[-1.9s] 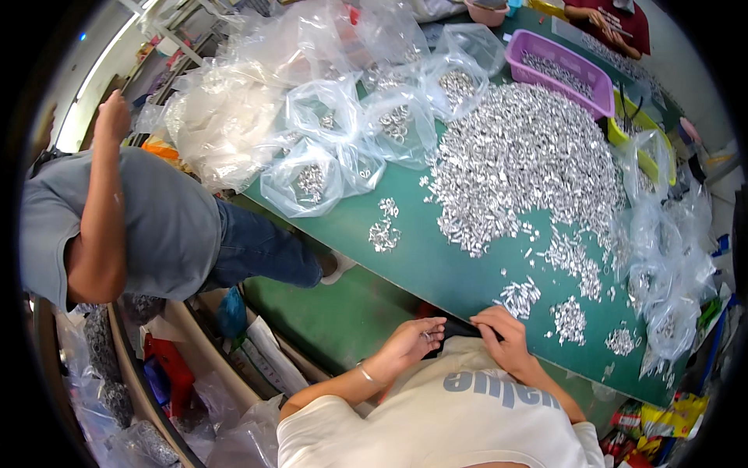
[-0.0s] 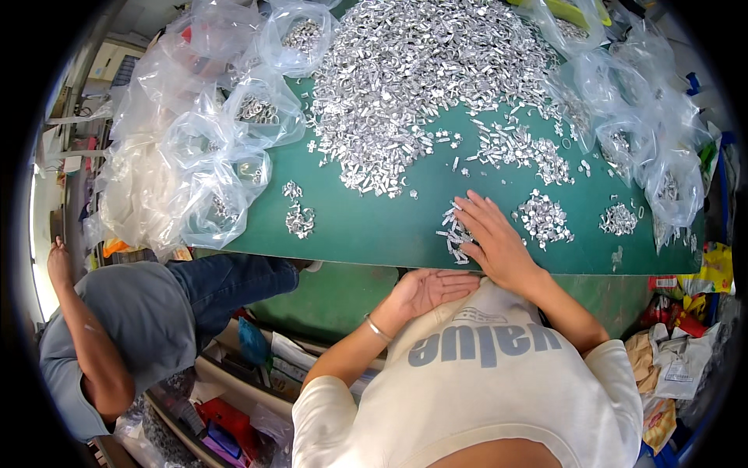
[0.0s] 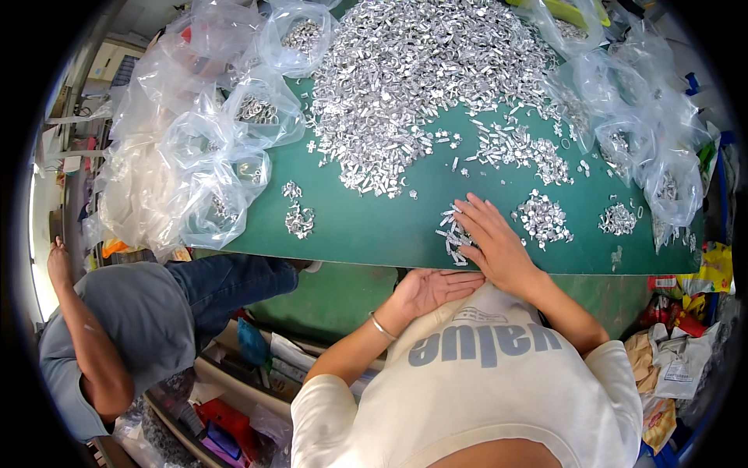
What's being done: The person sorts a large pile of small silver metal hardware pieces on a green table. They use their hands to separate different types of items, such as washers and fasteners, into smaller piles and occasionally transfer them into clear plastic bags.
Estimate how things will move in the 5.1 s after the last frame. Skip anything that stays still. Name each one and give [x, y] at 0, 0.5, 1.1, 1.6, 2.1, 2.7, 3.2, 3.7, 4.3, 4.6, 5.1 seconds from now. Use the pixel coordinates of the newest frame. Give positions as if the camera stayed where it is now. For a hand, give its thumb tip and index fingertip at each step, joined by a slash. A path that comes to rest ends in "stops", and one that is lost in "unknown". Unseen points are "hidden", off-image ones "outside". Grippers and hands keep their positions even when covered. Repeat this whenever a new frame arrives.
bunch of elongated silver metal pieces: [456, 233] [449, 257] [435, 282] [539, 212] hidden hidden hidden hidden hidden hidden hidden
bunch of clover-shaped silver metal pieces: [543, 219] [543, 219] [543, 219] [543, 219] [543, 219] [533, 228] [524, 221] [520, 226] [501, 263] [495, 275] [475, 282]
left hand: [440, 256]/[472, 268] [430, 244]/[470, 251] [443, 269]/[458, 269] [547, 191]/[559, 196] [663, 168]/[662, 167] [520, 234]/[538, 206] [500, 290]/[519, 295] [509, 257]/[533, 268] [489, 249]/[519, 260] [485, 245]/[513, 256] [482, 261]/[500, 268]
right hand: [462, 247]/[455, 214] [457, 278]/[442, 247] [469, 297]/[460, 288] [624, 235]/[632, 224] [637, 240]/[648, 228] [526, 247]/[546, 207] [528, 247]/[533, 214] [521, 266]/[530, 236] [510, 268]/[511, 240] [500, 265]/[496, 230] [497, 306]/[491, 293]

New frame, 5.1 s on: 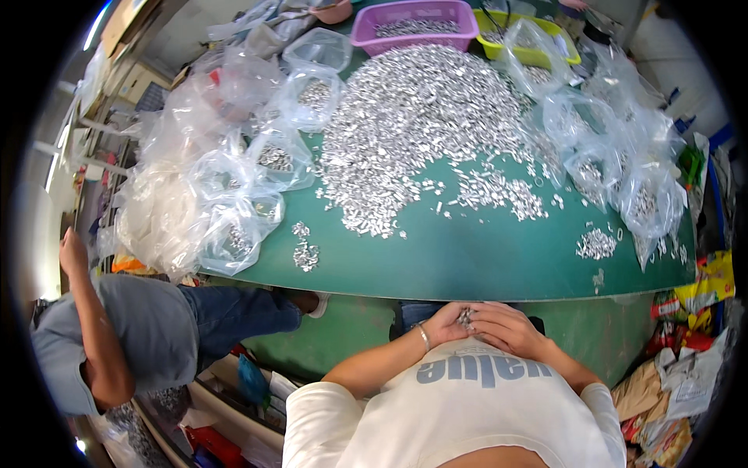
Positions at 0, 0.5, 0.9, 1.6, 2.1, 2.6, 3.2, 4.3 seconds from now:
bunch of clover-shaped silver metal pieces: [465, 318] [347, 194] hidden hidden hidden hidden hidden hidden
bunch of small silver metal fasteners: [596, 243] [596, 243] [596, 243] [596, 243] [597, 248] [591, 250] [574, 256] [516, 309]
left hand: [471, 297]/[489, 304] [337, 179]/[350, 164] [302, 95]/[309, 89] [496, 260]/[511, 237] [581, 247]/[597, 229] [576, 251]/[594, 224] [547, 305]/[554, 314] [514, 285]/[534, 294]
right hand: [483, 335]/[476, 322] [511, 284]/[503, 278] [514, 278]/[506, 272] [560, 268]/[568, 249] [600, 258]/[608, 240] [592, 251]/[601, 227] [568, 270]/[577, 244] [533, 282]/[541, 251]

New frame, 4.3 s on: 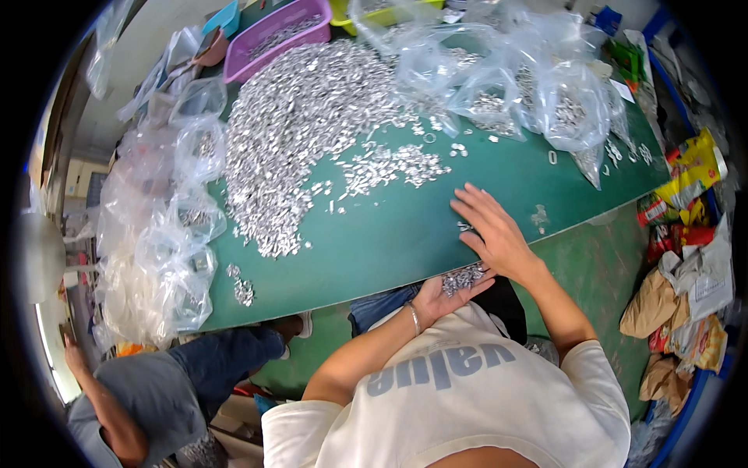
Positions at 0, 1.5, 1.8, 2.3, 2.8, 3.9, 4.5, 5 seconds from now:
bunch of small silver metal fasteners: [463, 277] [479, 101] hidden hidden hidden hidden hidden hidden
bunch of curved silver metal pieces: [244, 291] [244, 291] [244, 291] [244, 291] [244, 291] [244, 294] [254, 322] hidden
left hand: [454, 252]/[480, 254] [472, 84]/[485, 86] [491, 87]/[500, 87] [493, 144]/[503, 136] [255, 284]/[242, 279] [256, 289]/[234, 288] [260, 327]/[252, 316] [280, 312]/[275, 302]
right hand: [463, 245]/[459, 211] [500, 218]/[499, 208] [501, 217]/[499, 209] [513, 208]/[507, 202] [342, 273]/[323, 270] [242, 263]/[240, 266] [253, 324]/[250, 317] [246, 330]/[249, 334]

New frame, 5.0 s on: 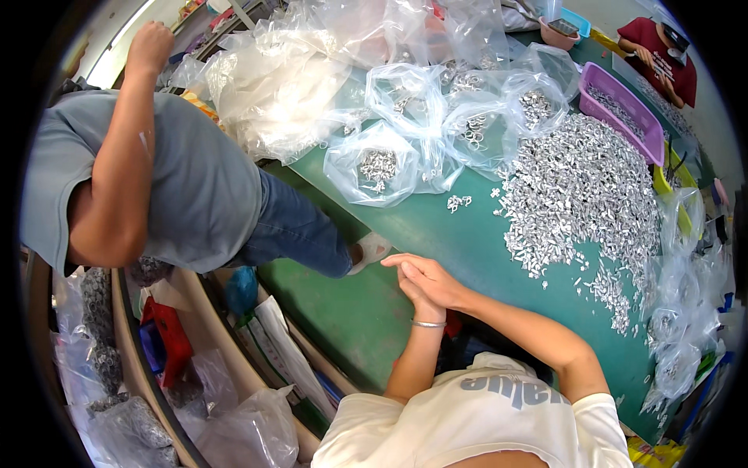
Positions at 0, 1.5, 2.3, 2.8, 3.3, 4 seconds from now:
tiny bunch of silver metal pieces: [458, 202] hidden [403, 293] hidden hidden hidden
left hand: [404, 264]/[410, 252] [391, 257]/[380, 240] [390, 273]/[399, 271] [429, 146]/[423, 138] [445, 172]/[425, 151] [477, 186]/[467, 178]
right hand: [403, 265]/[388, 264] [421, 262]/[419, 241] [481, 276]/[469, 267] [517, 288]/[510, 277] [541, 282]/[537, 271] [526, 262]/[526, 250]

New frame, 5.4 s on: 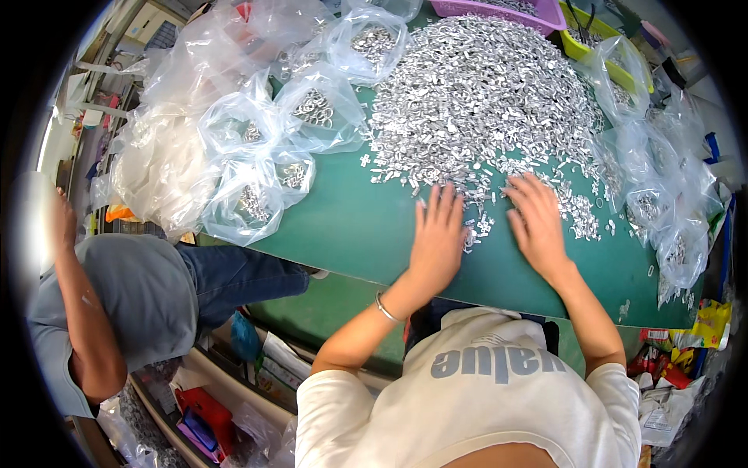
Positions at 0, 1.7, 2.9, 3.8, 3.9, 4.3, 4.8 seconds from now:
left hand: [459, 229]/[467, 201] [426, 153]/[418, 152] [380, 142]/[376, 124] [465, 246]/[479, 232] [450, 233]/[462, 219] [495, 255]/[500, 240] [485, 267]/[490, 239]
right hand: [509, 220]/[503, 195] [507, 226]/[505, 210] [511, 223]/[509, 206] [518, 237]/[519, 220] [511, 246]/[510, 229] [514, 239]/[506, 220] [497, 286]/[494, 250]

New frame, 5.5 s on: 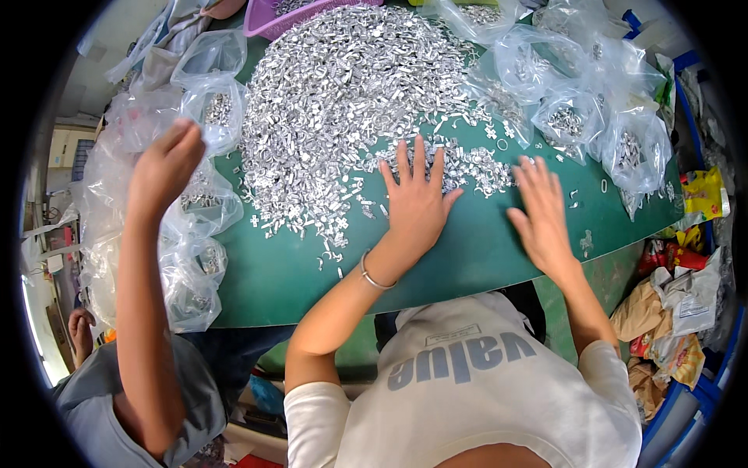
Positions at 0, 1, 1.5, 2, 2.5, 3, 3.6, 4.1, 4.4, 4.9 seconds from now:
loose patch of mixed silver metal pieces: [451, 167] [443, 177] [429, 189] stops
small curved silver metal piece: hidden hidden [422, 232] [288, 261] [282, 268] stops
left hand: [449, 192]/[440, 154] [435, 179]/[432, 168] [416, 237]/[414, 234] [293, 267]/[290, 269] [342, 266]/[332, 250] [399, 243]/[403, 223] [384, 254]/[379, 238] [412, 277]/[407, 262] [403, 282]/[401, 267] [314, 267]/[306, 265]
right hand: [511, 208]/[518, 166] [461, 192]/[451, 170] [467, 230]/[458, 199] [469, 234]/[463, 199] [425, 249]/[407, 213] [436, 232]/[425, 203] [439, 211]/[433, 204] [421, 268]/[416, 257] [413, 276]/[410, 267] [413, 259]/[412, 248]

